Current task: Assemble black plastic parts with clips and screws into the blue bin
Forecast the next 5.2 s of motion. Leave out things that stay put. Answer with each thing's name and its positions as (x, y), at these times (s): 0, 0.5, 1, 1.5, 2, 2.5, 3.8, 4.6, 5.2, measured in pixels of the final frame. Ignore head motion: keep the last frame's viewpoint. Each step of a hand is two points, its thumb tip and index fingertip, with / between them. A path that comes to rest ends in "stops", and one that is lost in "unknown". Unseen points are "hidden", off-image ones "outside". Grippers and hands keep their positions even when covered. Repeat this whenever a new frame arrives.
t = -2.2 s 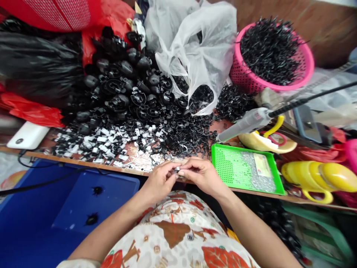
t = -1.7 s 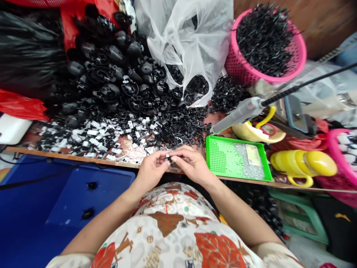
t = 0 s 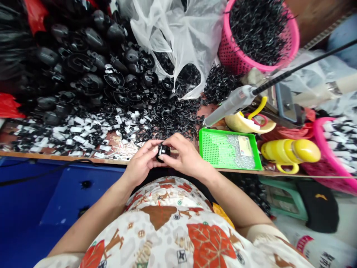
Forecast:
round black plastic housing: (163, 153) (148, 166) (155, 160) (154, 161) (155, 166) (157, 168) (159, 164) (137, 163) (147, 156)
small black and white clip: (160, 150) (145, 160) (154, 155) (151, 155) (152, 158) (155, 160) (157, 159) (136, 161) (146, 153)
left hand: (160, 149)/(162, 143) (151, 163)/(147, 156) (160, 158)/(156, 151) (159, 158)/(153, 152) (157, 161)/(154, 157) (159, 162)/(155, 159) (163, 162)/(160, 155) (134, 152)/(135, 151) (144, 145)/(144, 144)
right hand: (162, 156)/(162, 149) (165, 151)/(165, 152) (158, 155)/(161, 150) (158, 166)/(152, 152) (165, 135)/(161, 133) (144, 116)/(142, 116) (163, 152)/(169, 159) (152, 142)/(154, 140) (161, 151)/(157, 151)

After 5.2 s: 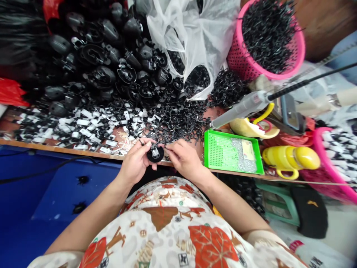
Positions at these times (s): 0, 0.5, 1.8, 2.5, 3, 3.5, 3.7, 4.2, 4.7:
round black plastic housing: (156, 153) (155, 154) (149, 157) (153, 156) (159, 158) (164, 160) stops
left hand: (154, 143)/(152, 142) (155, 146)/(154, 145) (147, 143)/(147, 146) (152, 143)/(152, 146) (160, 144)/(159, 147) (164, 145)/(164, 148) (158, 141)/(167, 150) (157, 142)/(169, 149) (172, 160)/(168, 151)
right hand: (169, 150)/(165, 150) (170, 151)/(167, 146) (181, 115)/(174, 109) (197, 110)/(193, 100) (190, 143)/(182, 139) (178, 148)/(178, 144) (183, 151)/(179, 146) (173, 165)/(172, 140) (170, 166)/(169, 142)

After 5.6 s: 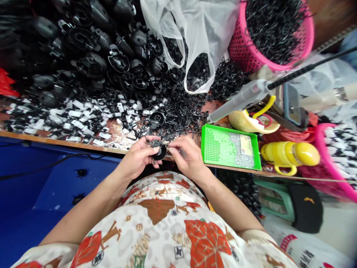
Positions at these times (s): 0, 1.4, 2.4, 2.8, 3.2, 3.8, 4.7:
gray electric screwdriver: (240, 100) (240, 100) (266, 114) (259, 117) (299, 128) (291, 123) (264, 121)
round black plastic housing: (158, 151) (168, 146) (194, 152) stops
left hand: (161, 149)/(159, 139) (172, 152)/(173, 139) (202, 149)/(192, 144) (206, 147)/(195, 143) (205, 147)/(195, 142) (202, 149)/(195, 143) (202, 148)/(194, 144)
right hand: (172, 150)/(168, 148) (173, 145)/(174, 153) (234, 117)/(242, 109) (231, 119)/(234, 115) (251, 123)/(255, 112) (242, 122)/(249, 112) (235, 120)/(239, 114)

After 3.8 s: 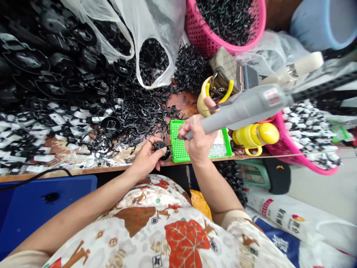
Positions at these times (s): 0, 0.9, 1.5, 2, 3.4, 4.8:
gray electric screwdriver: (234, 112) (220, 110) (219, 114) (208, 117) (201, 110) (229, 110)
right hand: (192, 117)/(199, 103) (194, 113)/(199, 105) (180, 122)/(185, 113) (172, 125)/(175, 118) (164, 121)/(168, 117) (202, 112)/(207, 111)

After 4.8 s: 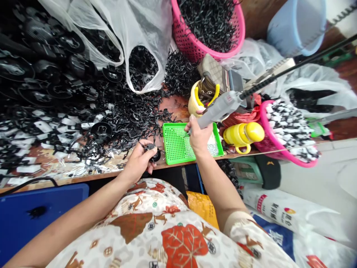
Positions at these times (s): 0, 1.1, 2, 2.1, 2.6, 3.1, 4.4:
gray electric screwdriver: (215, 111) (183, 130) (174, 109) (173, 108) (168, 93) stops
left hand: (160, 148)/(151, 145) (157, 149)/(150, 146) (84, 217)/(89, 210) (95, 203)/(100, 198) (122, 154)/(123, 154) (117, 157)/(119, 156) (107, 152)/(104, 153)
right hand: (192, 114)/(197, 113) (152, 138)/(158, 131) (154, 125)/(167, 108) (155, 125)/(167, 109) (167, 134)/(171, 124) (121, 158)/(118, 158) (116, 155)/(122, 157)

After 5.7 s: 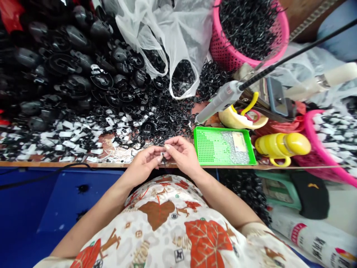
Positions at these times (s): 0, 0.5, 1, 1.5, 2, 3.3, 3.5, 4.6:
round black plastic housing: (148, 129) (148, 129) (148, 129) (148, 129) (148, 129) (162, 150) (160, 167) (159, 156)
small black and white clip: (163, 156) (164, 151) (159, 151) (158, 150) (161, 157) (164, 153) (159, 164) (158, 151)
left hand: (164, 156)/(163, 151) (165, 155)/(164, 146) (162, 156)/(158, 149) (158, 154)/(158, 146) (163, 159)/(164, 152) (162, 154)/(164, 142) (158, 164)/(159, 159) (162, 155)/(159, 149)
right hand: (164, 145)/(166, 144) (165, 147)/(167, 149) (163, 148)/(161, 147) (165, 148)/(165, 152) (162, 156)/(160, 155) (165, 159)/(167, 149) (160, 170)/(159, 161) (164, 155)/(157, 149)

